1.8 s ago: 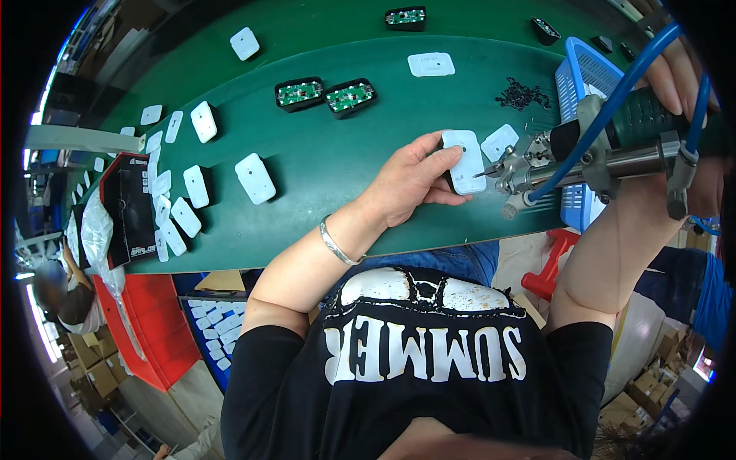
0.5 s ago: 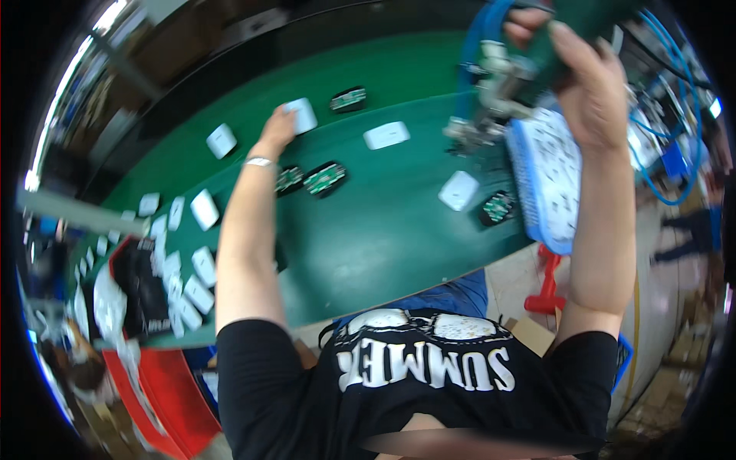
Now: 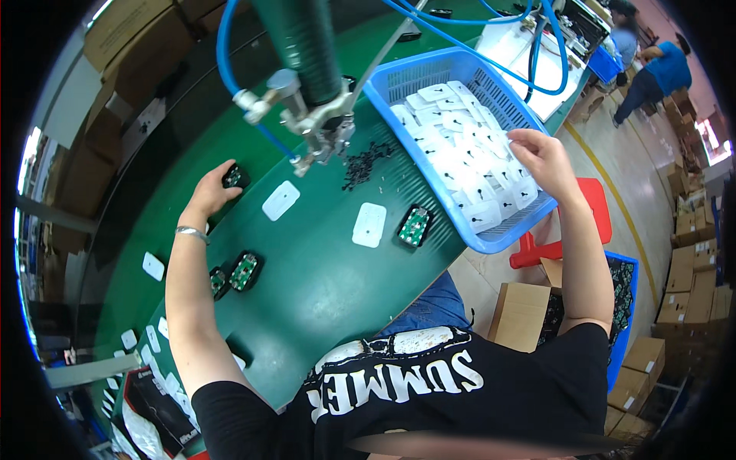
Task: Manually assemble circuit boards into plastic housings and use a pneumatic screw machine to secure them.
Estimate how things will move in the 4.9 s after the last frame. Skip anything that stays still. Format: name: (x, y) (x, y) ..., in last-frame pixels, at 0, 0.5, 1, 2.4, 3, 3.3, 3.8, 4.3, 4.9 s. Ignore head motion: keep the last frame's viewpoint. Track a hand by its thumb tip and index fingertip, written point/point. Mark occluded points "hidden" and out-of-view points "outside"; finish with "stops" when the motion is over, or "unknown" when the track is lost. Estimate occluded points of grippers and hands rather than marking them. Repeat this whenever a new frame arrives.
green pneumatic screwdriver: (308, 69) (308, 69) (308, 69) (308, 69) (308, 69) (308, 69) (308, 69) (308, 69) (315, 117)
black housing with white cover: (192, 224) (180, 236) stops
black housing with circuit board: (235, 177) (259, 212) (320, 294) (288, 344) (331, 297) (336, 292) (315, 307) (306, 328) (307, 343)
white plastic cover: hidden hidden (444, 153) (359, 276) (362, 290) (353, 286) (336, 278) (334, 295) (317, 310)
left hand: (246, 194)/(239, 161) (244, 238)/(226, 207) (306, 304)/(295, 265) (291, 305)/(293, 279) (368, 281)/(329, 262) (371, 283)/(334, 262) (355, 288)/(318, 259) (334, 291)/(327, 263) (315, 303)/(318, 284)
right hand: (517, 147)/(513, 139) (459, 173)/(460, 161) (461, 148)/(464, 144) (396, 236)/(347, 245) (399, 242)/(342, 248) (399, 253)/(344, 249) (383, 310)/(349, 245) (488, 146)/(496, 83) (210, 118)/(218, 138)

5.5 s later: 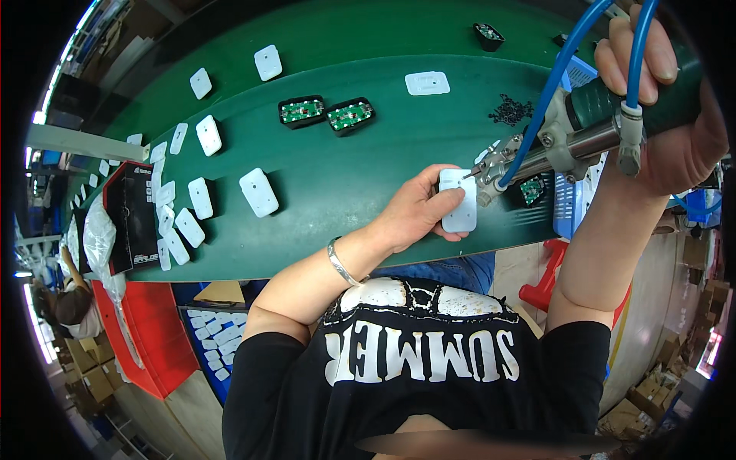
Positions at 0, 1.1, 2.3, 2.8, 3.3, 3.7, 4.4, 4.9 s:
green pneumatic screwdriver: (587, 121) (588, 148) (588, 158) (605, 165) (625, 174) (632, 86) (596, 25) (596, 25)
black housing with circuit board: (458, 200) (447, 182) (455, 185) (466, 186) (372, 107) (358, 43) hidden hidden
white plastic cover: (458, 200) (448, 181) (457, 184) (469, 184) (374, 105) (359, 41) hidden hidden
left hand: (467, 191)/(470, 176) (454, 170)/(457, 161) (452, 167)/(463, 163) (465, 167)/(478, 167) (381, 80)/(379, 75) (359, 29)/(350, 34) (440, 31)/(451, 25) (377, 62)/(369, 46)

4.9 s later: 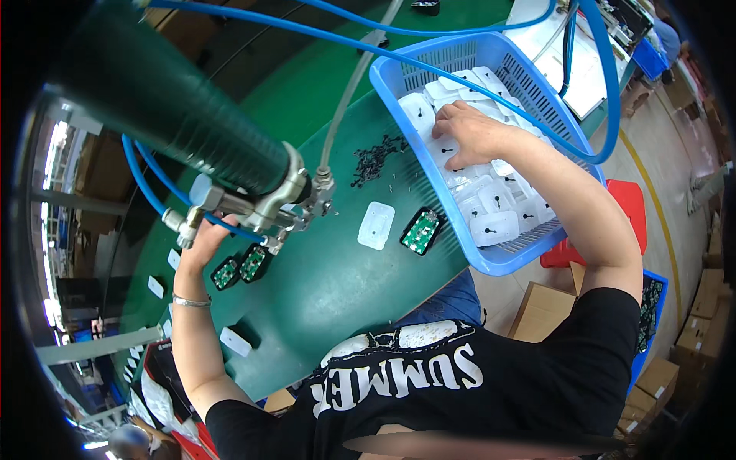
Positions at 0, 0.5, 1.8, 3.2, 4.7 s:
black housing with circuit board: hidden (244, 272) (258, 280) (278, 292) (310, 315)
white plastic cover: (446, 147) (446, 147) (446, 147) (430, 129) (322, 329)
left hand: (242, 220)/(232, 206) (258, 279)/(253, 259) (272, 285)/(268, 265) (294, 296)/(290, 278) (291, 308)/(307, 286)
right hand: (459, 164)/(447, 137) (458, 147)/(447, 121) (450, 155)/(433, 133) (446, 133)/(431, 107) (391, 257)/(347, 261)

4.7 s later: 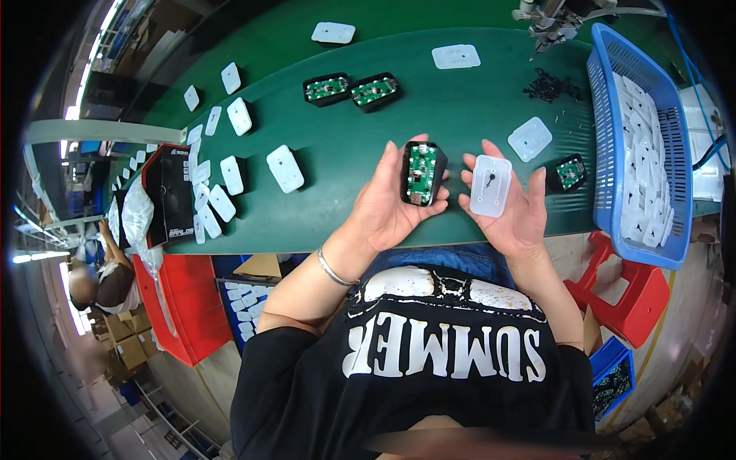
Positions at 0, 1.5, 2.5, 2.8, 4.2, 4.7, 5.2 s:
green pneumatic screwdriver: (558, 14) (558, 14) (558, 14) (647, 53) (614, 103) (619, 125) (628, 106)
black housing with circuit board: (422, 174) (495, 160) (456, 176) (455, 176) (447, 161) (482, 156) (467, 150)
white plastic cover: (490, 185) (512, 165) (455, 175) (454, 175) (448, 160) (482, 155) (467, 149)
left hand: (411, 151)/(432, 142) (510, 194)/(494, 125) (458, 173)/(472, 140) (457, 173)/(467, 144) (458, 156)/(462, 135) (484, 149)/(492, 131) (469, 147)/(475, 124)
right hand: (551, 169)/(489, 146) (575, 193)/(514, 134) unknown

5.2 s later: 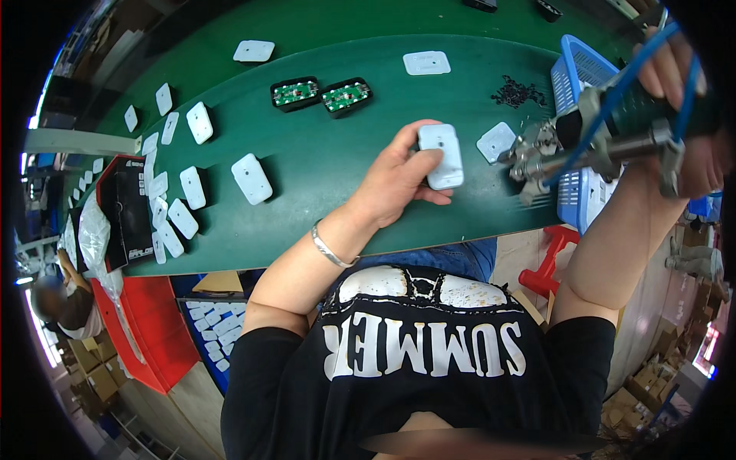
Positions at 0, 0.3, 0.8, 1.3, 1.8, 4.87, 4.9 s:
green pneumatic screwdriver: (609, 127) (615, 80) (616, 77) (615, 73) (618, 106) (646, 80) (562, 21)
black housing with circuit board: (440, 156) (422, 160) (418, 155) (416, 155) (449, 159) (324, 27) (322, 31)
white plastic cover: (440, 155) (423, 158) (419, 156) (418, 154) (450, 158) (326, 25) (323, 29)
left hand: (444, 154)/(447, 130) (423, 157)/(427, 131) (417, 152)/(420, 128) (416, 152)/(419, 129) (447, 154)/(448, 133) (340, 16)/(326, 11) (335, 18)/(321, 14)

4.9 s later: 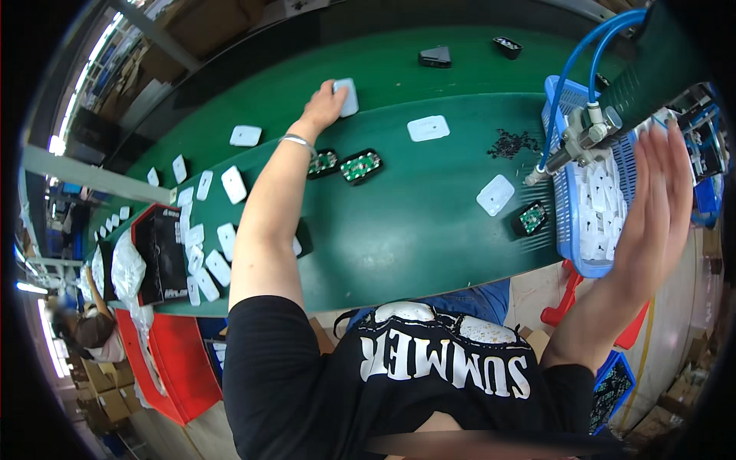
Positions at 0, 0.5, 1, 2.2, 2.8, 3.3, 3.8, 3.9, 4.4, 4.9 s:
black housing with circuit board: (344, 98) (308, 102) stops
white plastic cover: (345, 97) (308, 102) stops
black housing with circuit board: (435, 58) (436, 56) (415, 54) (452, 235) (457, 225) (522, 244) (482, 280) (477, 286) (444, 271) (461, 241)
white plastic cover: hidden hidden hidden hidden (588, 133) (595, 203) (525, 256) (520, 262) (490, 249) (481, 244)
left hand: (354, 85)/(342, 79) (444, 55)/(435, 48) (419, 72)/(408, 55) (438, 209)/(460, 208) (444, 204)/(468, 205) (520, 209)/(545, 220) (488, 249)/(508, 270) (482, 256)/(500, 277) (440, 257)/(446, 229) (476, 259)/(471, 219)
right hand: (662, 189)/(678, 146) (541, 258)/(543, 247) (536, 262)/(548, 245) (601, 140)/(601, 131) (592, 138)/(592, 138) (599, 234)/(602, 222) (541, 305)/(561, 271) (563, 276)/(543, 239) (541, 229)/(499, 208) (526, 224)/(470, 204)

